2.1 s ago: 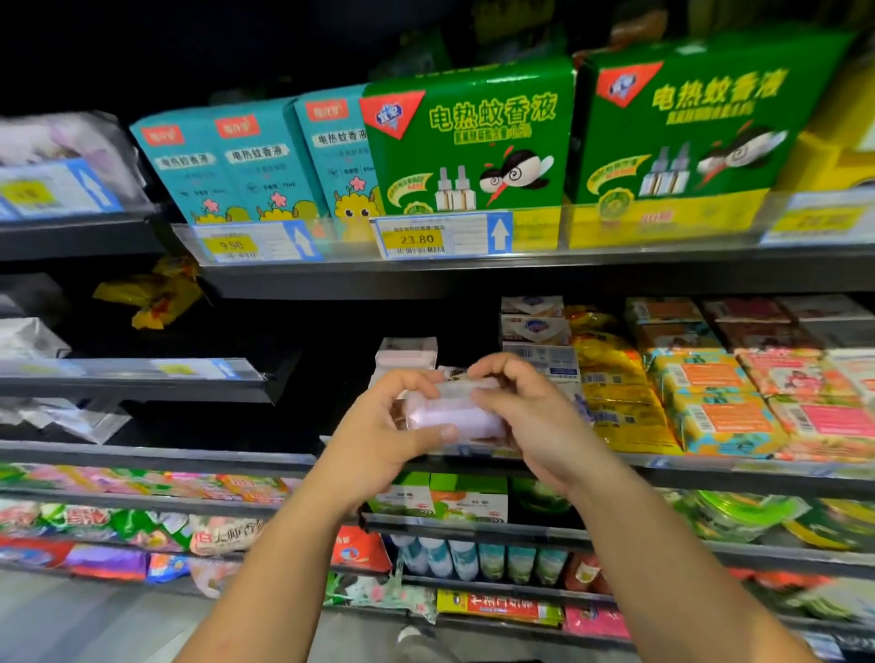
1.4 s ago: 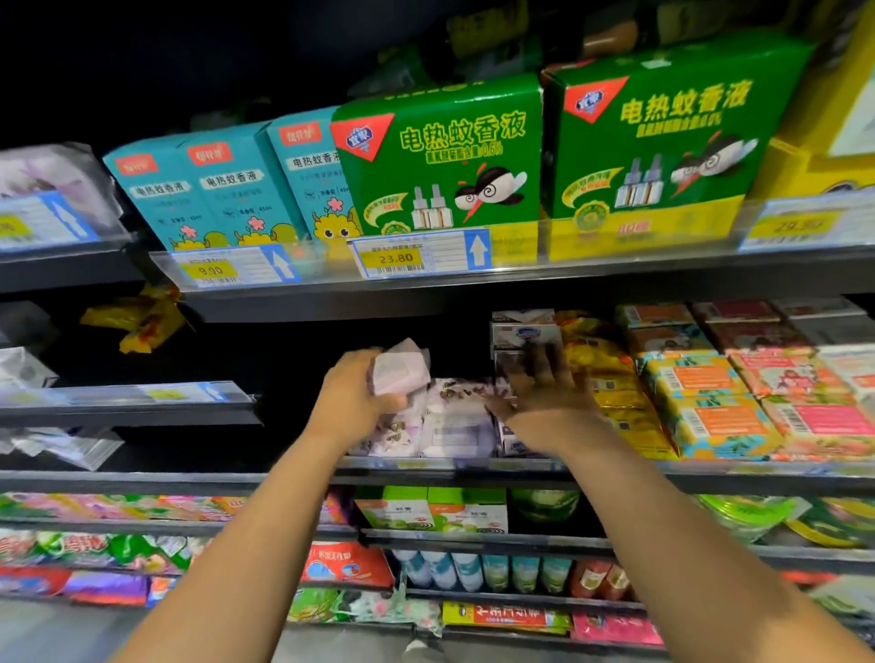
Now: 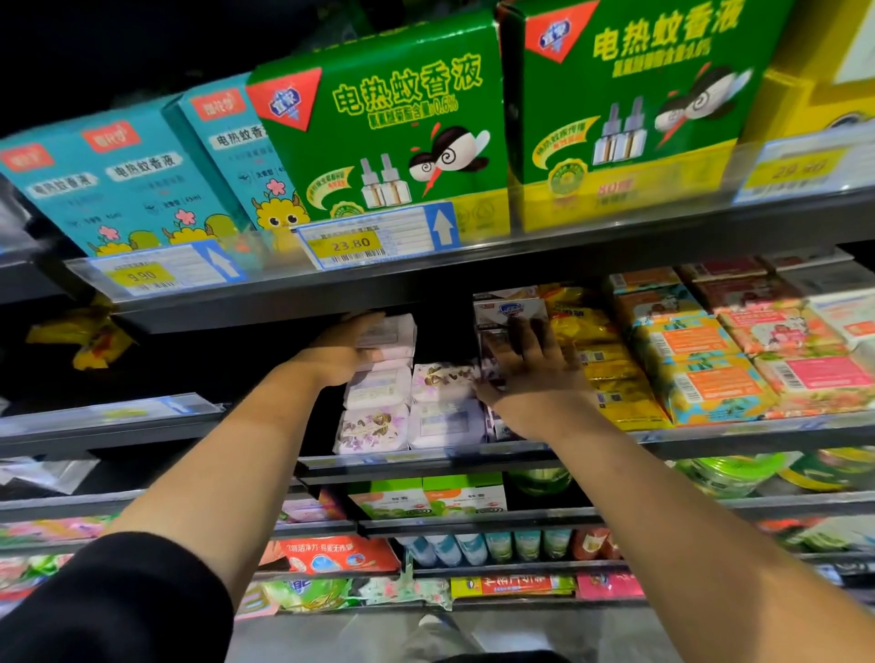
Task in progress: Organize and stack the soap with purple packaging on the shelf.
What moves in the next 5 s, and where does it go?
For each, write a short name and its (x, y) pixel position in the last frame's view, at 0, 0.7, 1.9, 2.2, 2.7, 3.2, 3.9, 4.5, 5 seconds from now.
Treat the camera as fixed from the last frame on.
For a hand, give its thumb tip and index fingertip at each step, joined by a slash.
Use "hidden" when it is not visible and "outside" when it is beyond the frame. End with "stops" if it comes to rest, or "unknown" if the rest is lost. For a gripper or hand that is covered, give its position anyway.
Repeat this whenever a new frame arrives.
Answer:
lilac floral wrapped soap bar: (444, 380) (444, 380) (426, 384) (419, 360) (449, 448) (417, 442) (423, 459) (432, 452) (445, 460)
left hand: (376, 354)/(380, 313) (400, 406)/(382, 369) (395, 418)/(385, 384) (397, 417)/(382, 383) (430, 467)/(430, 406) (392, 468)/(371, 400) (412, 505)/(395, 424) (414, 503)/(401, 429) (407, 457)/(396, 416)
right hand: (478, 377)/(490, 324) (471, 378)/(486, 327) (437, 401)/(426, 365) (413, 373)/(422, 340) (446, 391)/(431, 401) (430, 420)/(416, 395) (437, 434)/(423, 415) (443, 455)/(435, 412) (461, 410)/(453, 419)

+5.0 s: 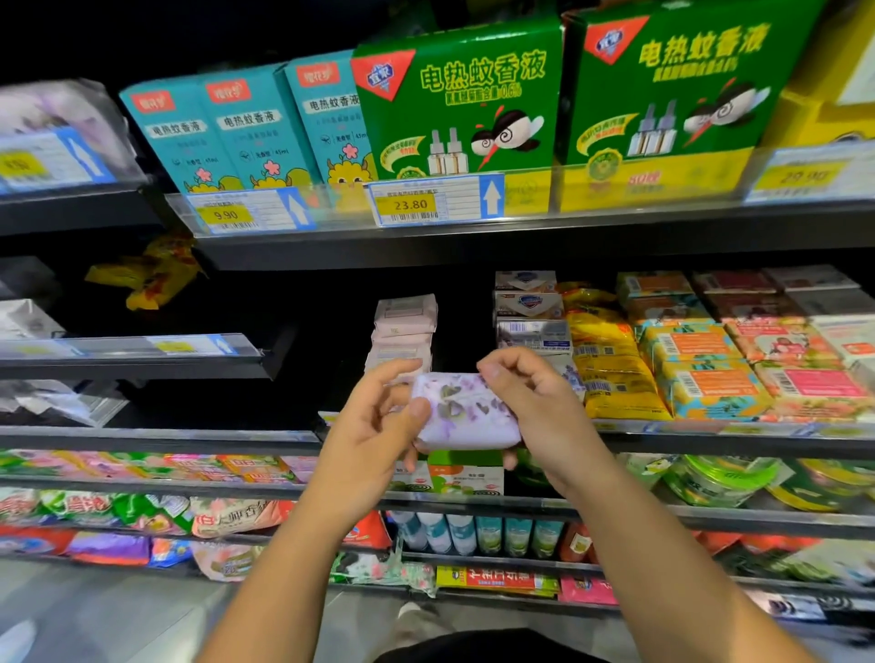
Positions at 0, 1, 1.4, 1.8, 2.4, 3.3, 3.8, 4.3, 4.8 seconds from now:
lilac floral wrapped soap bar: (465, 410) (432, 395) (422, 390) (438, 396) (432, 398) (452, 401) (403, 353) (408, 346) (399, 348)
left hand: (432, 402)/(425, 367) (407, 423)/(397, 347) (427, 398)/(388, 360) (427, 421)/(384, 360) (417, 384)/(400, 377) (469, 439)/(438, 379) (400, 385)/(387, 329) (397, 367)/(396, 334) (403, 404)/(400, 391)
right hand: (483, 369)/(475, 376) (455, 426)/(440, 364) (441, 413)/(424, 392) (451, 434)/(457, 368) (457, 385)/(452, 375) (451, 399)/(447, 360) (494, 355)/(510, 318) (496, 359)/(508, 322) (455, 375)/(454, 360)

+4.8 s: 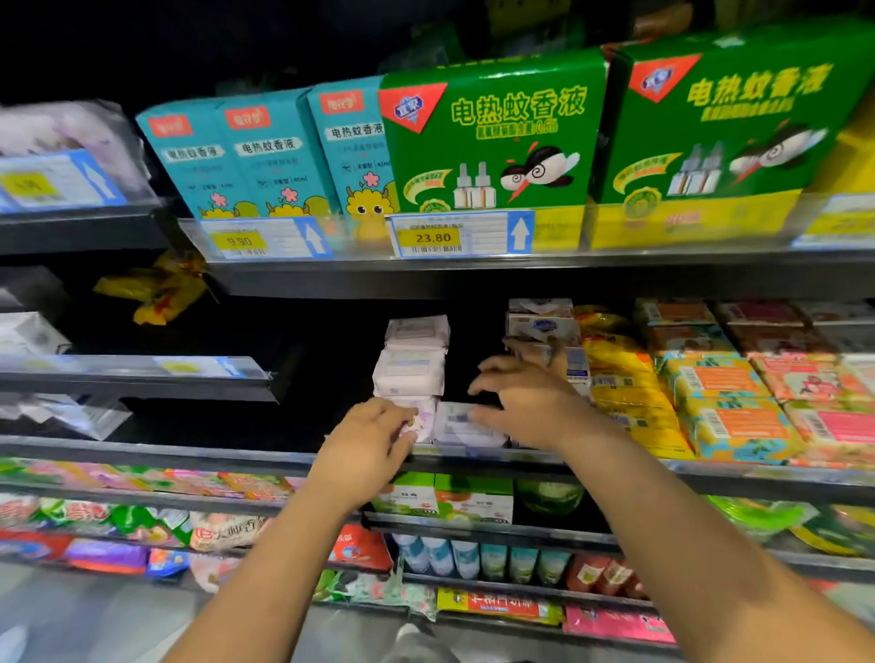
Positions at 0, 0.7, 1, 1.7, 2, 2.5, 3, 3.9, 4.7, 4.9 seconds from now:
lilac floral wrapped soap bar: (466, 424) (462, 420) (469, 413) (477, 457) (478, 471) (456, 451) (439, 424) (396, 394) (429, 367) (434, 379)
left hand: (413, 432)/(410, 417) (419, 444)/(409, 420) (420, 442)/(412, 410) (450, 471)/(466, 418) (463, 473)/(453, 443) (449, 467)/(441, 421) (423, 460)/(420, 393) (395, 398)/(393, 378) (424, 388)/(424, 366) (447, 398)/(423, 337)
right hand: (469, 404)/(466, 387) (462, 435)/(467, 400) (466, 430)/(463, 388) (488, 421)/(483, 418) (492, 459)/(486, 445) (480, 438)/(472, 427) (453, 397)/(447, 391) (402, 405)/(416, 385) (443, 396)/(444, 356) (433, 430)/(443, 376)

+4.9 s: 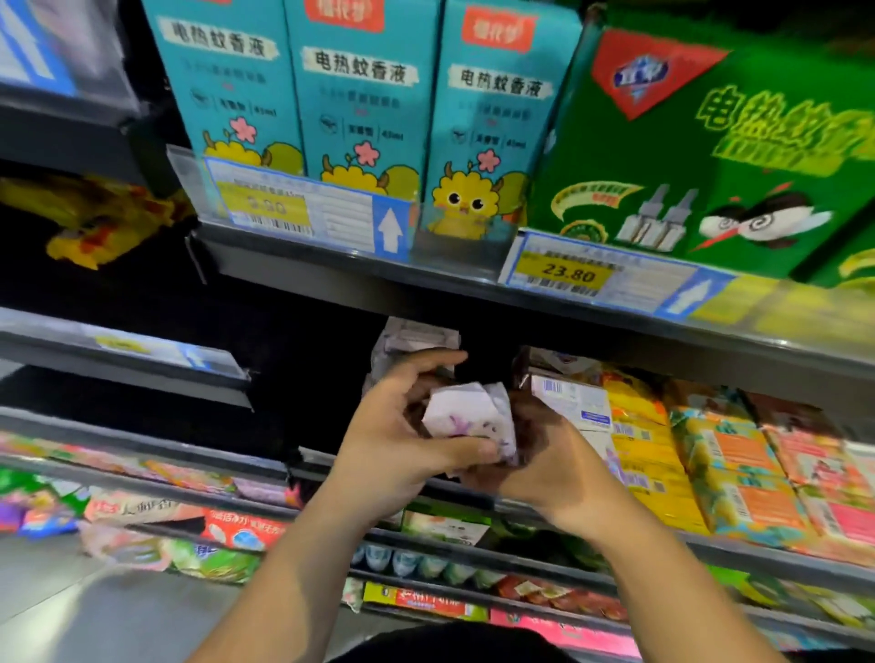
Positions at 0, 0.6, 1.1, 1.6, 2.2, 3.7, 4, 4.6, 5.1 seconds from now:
lilac floral wrapped soap bar: (418, 336) (418, 336) (418, 336) (418, 336) (418, 336) (418, 336) (418, 336) (440, 345) (551, 350)
lilac floral wrapped soap bar: (410, 376) (410, 376) (410, 376) (410, 376) (410, 376) (421, 387) (395, 385) (394, 388) (489, 380)
lilac floral wrapped soap bar: (469, 421) (470, 435) (433, 442) (452, 472) (486, 437) (475, 456) stops
left hand: (496, 458)/(462, 365) (456, 475)/(434, 380) (410, 487)/(393, 392) (430, 455)/(429, 451) (438, 429)/(439, 414) (409, 401)/(403, 369) (392, 414)/(372, 360) (393, 417)/(380, 361) (482, 411)/(463, 373)
right hand: (455, 481)/(469, 409) (478, 475)/(514, 388) (440, 462)/(472, 399) (477, 456)/(469, 466) (474, 455)/(479, 399) (477, 374)/(479, 345) (441, 363)/(445, 310) (439, 385)/(456, 344) (539, 372)/(555, 369)

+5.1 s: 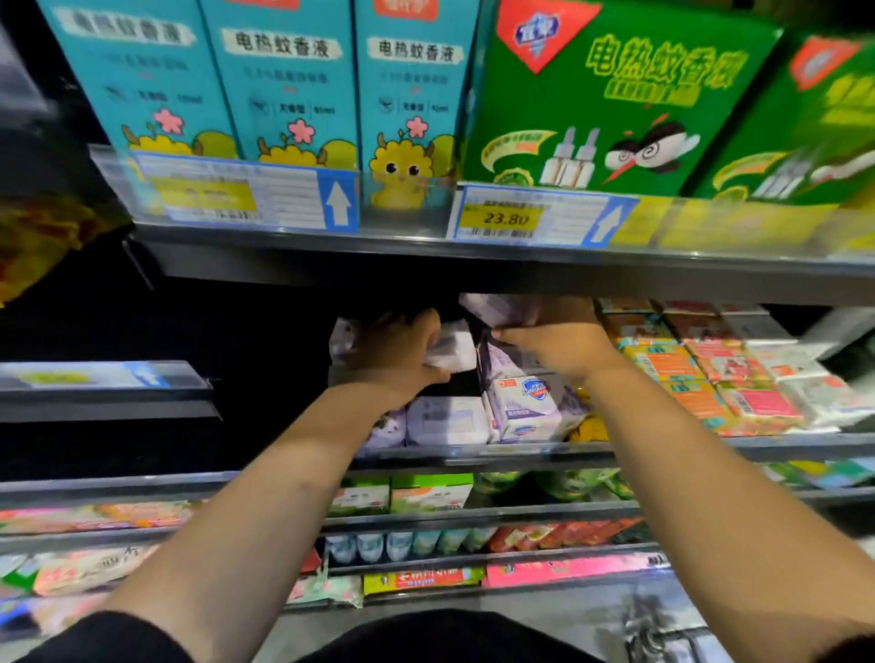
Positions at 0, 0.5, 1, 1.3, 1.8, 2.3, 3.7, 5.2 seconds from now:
lilac floral wrapped soap bar: (499, 309) (456, 316) (428, 347) (433, 349) (433, 349) (433, 349) hidden hidden
lilac floral wrapped soap bar: (448, 347) (449, 375) (441, 375) (441, 375) (441, 375) (441, 375) hidden hidden
lilac floral wrapped soap bar: (387, 429) (387, 429) (387, 429) (387, 429) (387, 429) (387, 429) (387, 429) (448, 422)
lilac floral wrapped soap bar: (350, 338) (350, 338) (350, 338) (350, 338) (356, 329) (432, 310) (429, 317) (447, 316)
lilac floral wrapped soap bar: hidden hidden (381, 377) (381, 377) (381, 377) (379, 377) (459, 366) (451, 353)
left hand: (447, 376)/(424, 344) (437, 410)/(430, 396) (371, 396)/(354, 344) (372, 398)/(349, 356) (369, 400)/(347, 357) (355, 381)/(345, 372) (465, 392)/(452, 337) (454, 450)/(451, 377)
right hand: (492, 330)/(506, 326) (449, 338)/(465, 342) (436, 353)/(437, 330) (387, 337)/(387, 315) (369, 346)/(377, 310) (426, 309)/(442, 316) (450, 329)/(464, 333) (522, 386)/(535, 353)

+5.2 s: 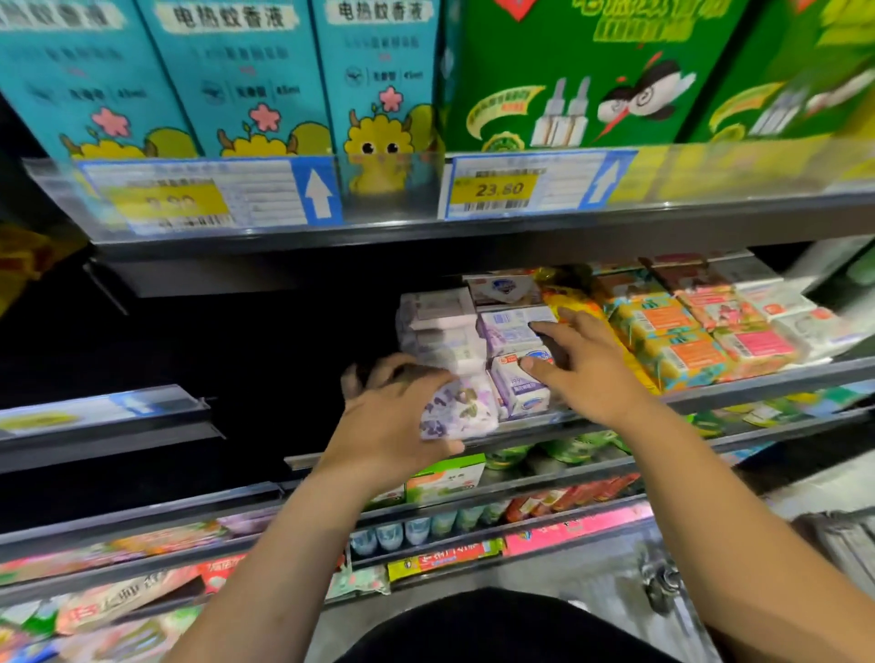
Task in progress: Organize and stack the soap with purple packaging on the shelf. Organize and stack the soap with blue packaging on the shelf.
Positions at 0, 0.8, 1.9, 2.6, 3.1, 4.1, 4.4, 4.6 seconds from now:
lilac floral wrapped soap bar: (458, 407) (464, 379) (467, 374) (467, 374) hidden hidden hidden hidden
white and purple Safeguard soap box: (524, 380) (538, 367) (570, 439) (577, 410) (588, 369) (515, 401) (482, 425) (496, 431)
left hand: (467, 434)/(452, 361) (470, 409)/(414, 313) (541, 394)/(542, 380) (571, 481)/(555, 370) (588, 405)/(544, 323) (518, 440)/(480, 379) (510, 451)/(468, 371) (530, 464)/(497, 368)
right hand: (524, 360)/(533, 325) (551, 401)/(559, 329) (594, 425)/(596, 374) (605, 393)/(599, 364) (621, 359)/(615, 321) (562, 480)/(533, 387) (512, 474)/(518, 403) (478, 497)/(478, 410)

